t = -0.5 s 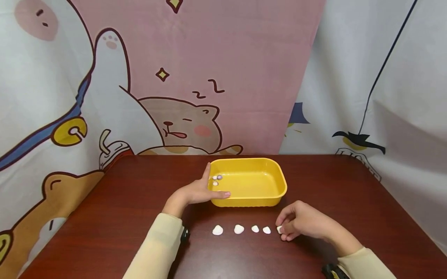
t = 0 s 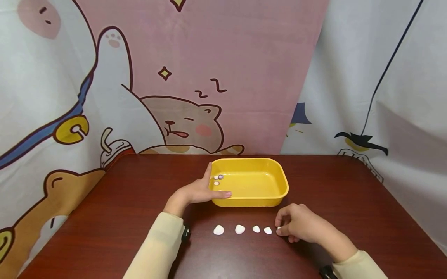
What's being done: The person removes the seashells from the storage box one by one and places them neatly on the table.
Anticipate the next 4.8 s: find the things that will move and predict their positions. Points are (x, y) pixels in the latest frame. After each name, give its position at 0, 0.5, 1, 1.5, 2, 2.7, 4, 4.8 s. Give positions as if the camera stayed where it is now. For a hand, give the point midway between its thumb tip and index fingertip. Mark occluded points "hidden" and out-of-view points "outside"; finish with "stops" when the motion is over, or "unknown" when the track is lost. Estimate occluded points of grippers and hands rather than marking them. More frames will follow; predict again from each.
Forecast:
small white seashell: (217, 183) (217, 183) (217, 183) (217, 183) (217, 183) (217, 183) hidden (228, 173)
right hand: (284, 233) (285, 233) (284, 232) (270, 208) (244, 188) (221, 181) unknown

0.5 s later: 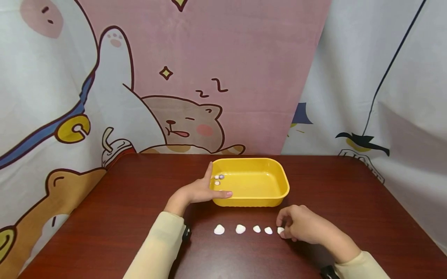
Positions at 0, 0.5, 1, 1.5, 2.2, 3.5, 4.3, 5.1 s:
small white seashell: (217, 183) (217, 183) (217, 183) (217, 183) (217, 183) hidden (228, 173) (252, 183)
right hand: (285, 233) (284, 232) (271, 208) (245, 188) (221, 181) unknown

